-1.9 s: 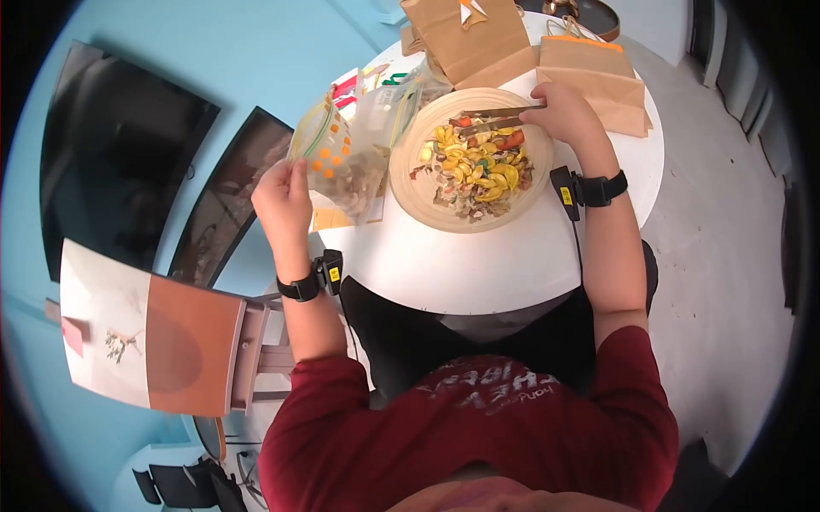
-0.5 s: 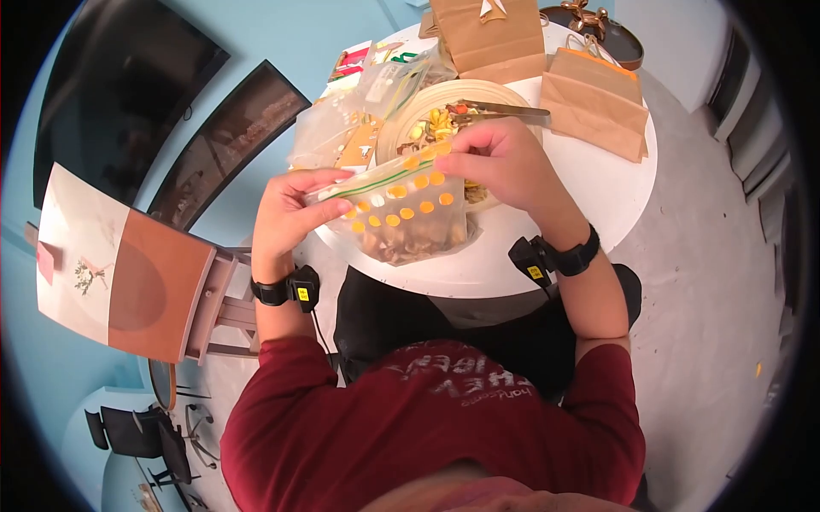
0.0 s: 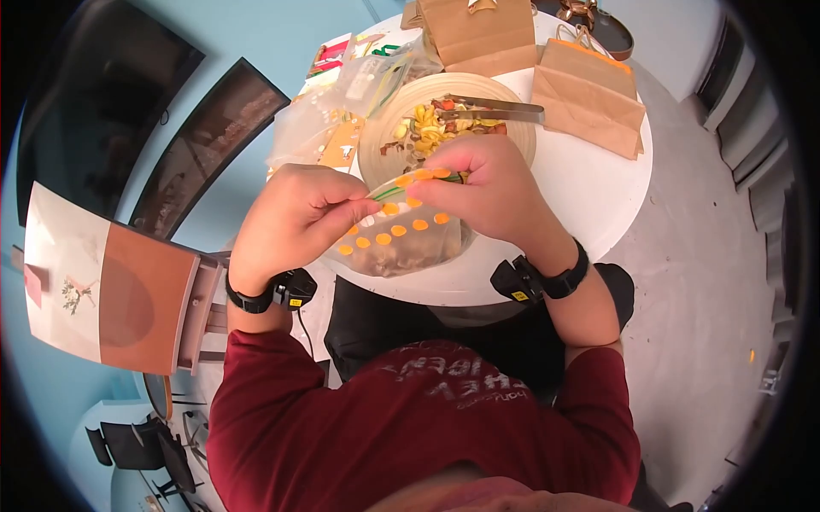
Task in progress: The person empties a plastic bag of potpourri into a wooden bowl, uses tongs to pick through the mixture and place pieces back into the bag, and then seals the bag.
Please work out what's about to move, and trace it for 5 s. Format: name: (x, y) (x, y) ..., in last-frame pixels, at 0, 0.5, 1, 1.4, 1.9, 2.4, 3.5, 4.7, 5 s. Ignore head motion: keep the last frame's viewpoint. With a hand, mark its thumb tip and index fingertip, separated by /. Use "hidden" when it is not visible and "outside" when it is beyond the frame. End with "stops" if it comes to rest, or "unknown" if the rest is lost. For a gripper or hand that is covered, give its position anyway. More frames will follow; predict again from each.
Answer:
filled zip bag with orange dots: (400, 230) (407, 237) (435, 216) (451, 210) (448, 201) (452, 210) (345, 75) (364, 76) (369, 77)
clear zip bag with green seal: (372, 83) (372, 83) (372, 83) (380, 71) (350, 43) (480, 111) (589, 97) (289, 132) (278, 157)
left hand: (369, 208)/(362, 207) (389, 207)/(388, 205) (364, 194)/(325, 204) (385, 96)/(361, 97) (317, 67)/(336, 53) (403, 160)/(423, 109) (329, 63)/(323, 56) (226, 145)/(235, 116) (243, 146)/(252, 132)
right hand: (419, 192)/(428, 190) (424, 203)/(431, 201) (468, 173)/(471, 170) (490, 162)/(492, 160) (486, 139)/(499, 64) (512, 118)/(517, 91) (655, 105)/(649, 101) (347, 106)/(345, 77) (441, 126)/(443, 106)

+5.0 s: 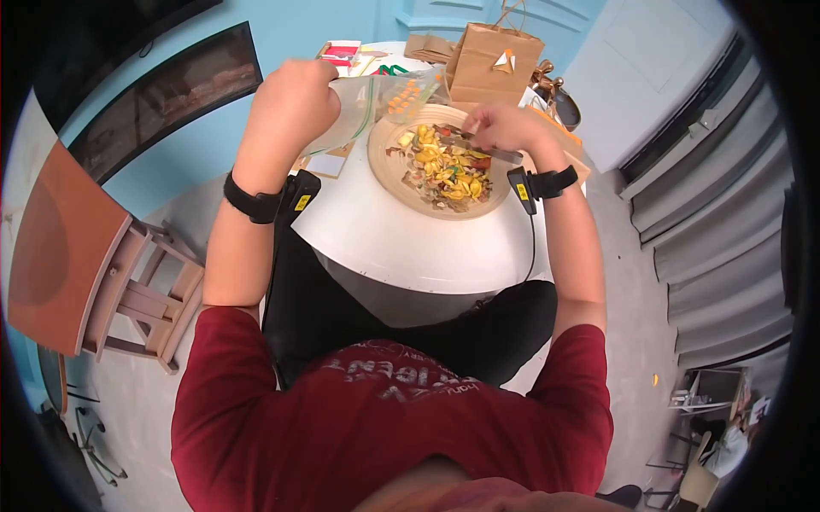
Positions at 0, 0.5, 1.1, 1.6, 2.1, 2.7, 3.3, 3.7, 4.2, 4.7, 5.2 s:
clear zip bag with green seal: (348, 115) (378, 127) (366, 123) (370, 123) (381, 131) (376, 122) (390, 118) (395, 114) (394, 116) (389, 114) (397, 120)
reddish-orange potpourri piece: (480, 163) (484, 162) (461, 73) hidden hidden hidden hidden hidden hidden hidden hidden
yellow dried petal: hidden hidden hidden hidden hidden hidden hidden (459, 157) (445, 111) hidden hidden
left hand: (319, 89)/(327, 82) (362, 107)/(370, 102) (352, 92)/(367, 75) (349, 95)/(367, 82) (366, 118)/(374, 111) (357, 104)/(366, 95) (371, 102)/(382, 90) (374, 98)/(387, 87) (375, 105)/(386, 95) (371, 99)/(381, 87) (378, 107)/(389, 98)
right hand: (467, 145)/(468, 132) (490, 167)/(486, 162) (446, 85)/(446, 81) (470, 149)/(472, 143) (479, 160)/(477, 155) (412, 120)/(412, 118) (464, 168)/(457, 156) (464, 159)/(463, 155) (455, 106)/(449, 105) (466, 145)/(460, 139) (467, 174)/(464, 165)

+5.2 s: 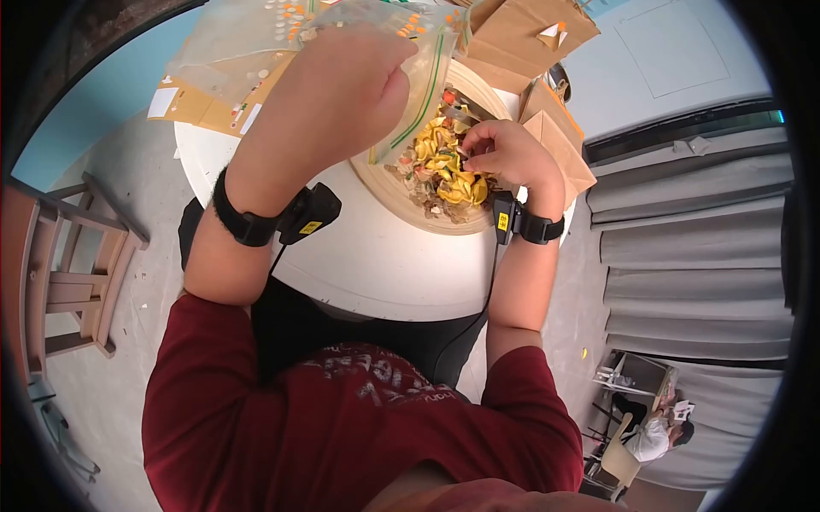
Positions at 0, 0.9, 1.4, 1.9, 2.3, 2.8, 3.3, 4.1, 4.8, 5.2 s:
clear zip bag with green seal: (418, 95) (419, 100) (420, 98) (412, 105) (409, 113) (405, 118) (411, 118) (408, 131) (415, 116) (418, 96)
pale cream potpourri chunk: hidden (461, 154) (466, 147) (441, 73) (423, 80) hidden hidden hidden hidden hidden
left hand: (391, 64)/(412, 51) (393, 71)/(409, 62) (390, 71)/(405, 62) (390, 73)/(405, 56) (393, 75)/(406, 57) (400, 72)/(390, 72) (398, 79)/(392, 79) (404, 87)/(395, 83) (398, 81)/(393, 80) (394, 74)/(399, 58)
right hand: (471, 166)/(468, 152) (467, 165)/(469, 151) (470, 159)/(476, 151) (444, 91)/(443, 82) (436, 89)/(433, 82) (426, 88)/(427, 75) (433, 90)/(437, 91) (427, 99)/(428, 98) (447, 93)/(446, 92) (487, 99)/(487, 102)

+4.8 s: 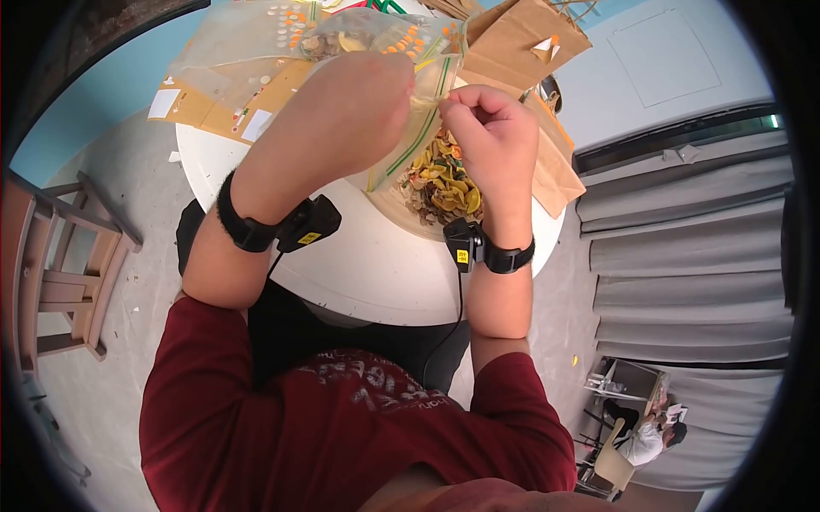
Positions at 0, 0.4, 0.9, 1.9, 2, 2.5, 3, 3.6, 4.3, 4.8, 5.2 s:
clear zip bag with green seal: (415, 125) (419, 107) (417, 99) (406, 74) (402, 74) (397, 82) (393, 80) (396, 82) (410, 114) (413, 139) (409, 124)
metal tongs: (463, 124) (463, 124) (463, 124) (463, 124) (463, 124) (475, 126) (490, 113) (488, 116) (476, 113) stops
left hand: (401, 92)/(395, 90) (396, 85)/(402, 70) (392, 94)/(404, 72) (357, 74)/(378, 58) (346, 64)/(369, 48) (354, 54)/(373, 27) (359, 50)/(374, 28) (364, 54)/(380, 34) (386, 91)/(398, 79) (400, 115)/(412, 97) (390, 102)/(403, 83)
right hand: (445, 104)/(444, 103) (482, 111)/(482, 113) (473, 175)/(466, 164) (486, 141)/(485, 130) (488, 158)/(485, 145) (496, 152)/(503, 139) (506, 143)/(516, 138) (504, 145)/(514, 131) (492, 184)/(486, 172) (482, 149)/(479, 131) (477, 171)/(482, 158)

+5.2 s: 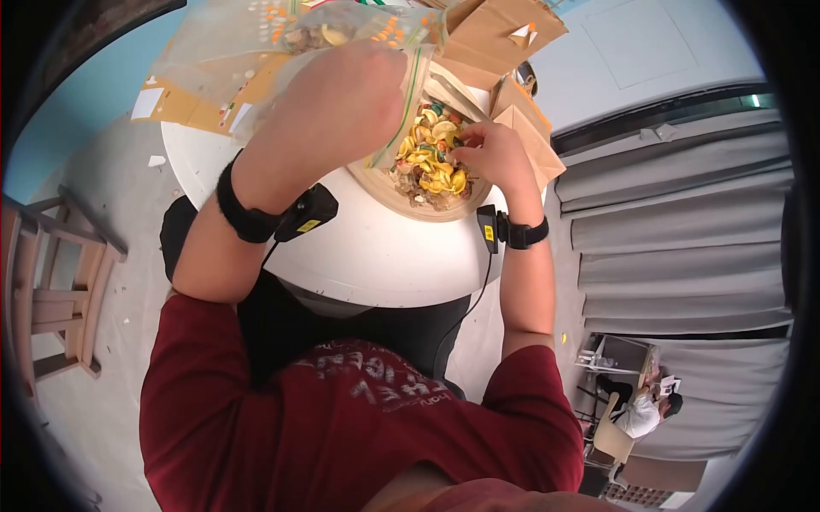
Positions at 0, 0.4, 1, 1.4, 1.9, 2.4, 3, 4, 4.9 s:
clear zip bag with green seal: (400, 109) (400, 108) (397, 94) (400, 94) (407, 104) (419, 132) (438, 103) (423, 112) (430, 145)
yellow dried slice: hidden hidden hidden hidden (477, 131) (446, 112) (584, 110) hidden hidden
left hand: (382, 88)/(392, 70) (382, 89)/(393, 72) (376, 75)/(386, 63) (378, 71)/(391, 57) (396, 82)/(407, 64) (421, 118)/(428, 87) (428, 87)/(438, 56) (419, 89)/(428, 66) (430, 116)/(442, 97)
right hand: (461, 153)/(465, 141) (458, 155)/(460, 146) (463, 116)/(460, 101) (463, 149)/(465, 141) (487, 143)/(487, 142) (458, 129)/(462, 118) (570, 139)/(580, 129) (477, 170)/(475, 164) (458, 122)/(455, 105)

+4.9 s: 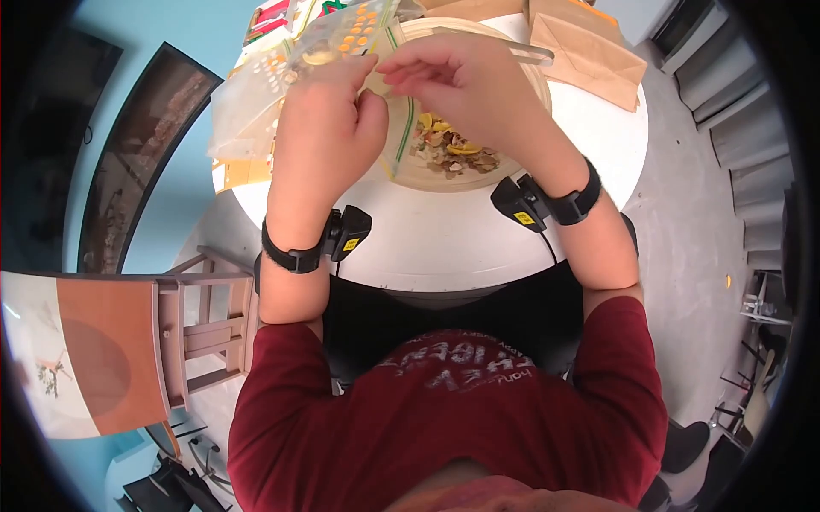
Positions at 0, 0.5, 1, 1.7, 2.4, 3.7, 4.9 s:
clear zip bag with green seal: (391, 122) (363, 105) (380, 103) (375, 104) (361, 100) (363, 100) (381, 104)
left hand: (367, 97)/(375, 68) (332, 93)/(338, 61) (349, 92)/(358, 62) (342, 92)/(353, 61) (325, 86)/(331, 55) (327, 80)/(340, 46) (351, 85)/(362, 55)
right hand: (407, 80)/(391, 67) (499, 113)/(497, 108) (499, 117)/(495, 111) (469, 62)/(462, 54) (509, 111)/(505, 102) (519, 119)/(508, 104) (482, 65)/(474, 56)

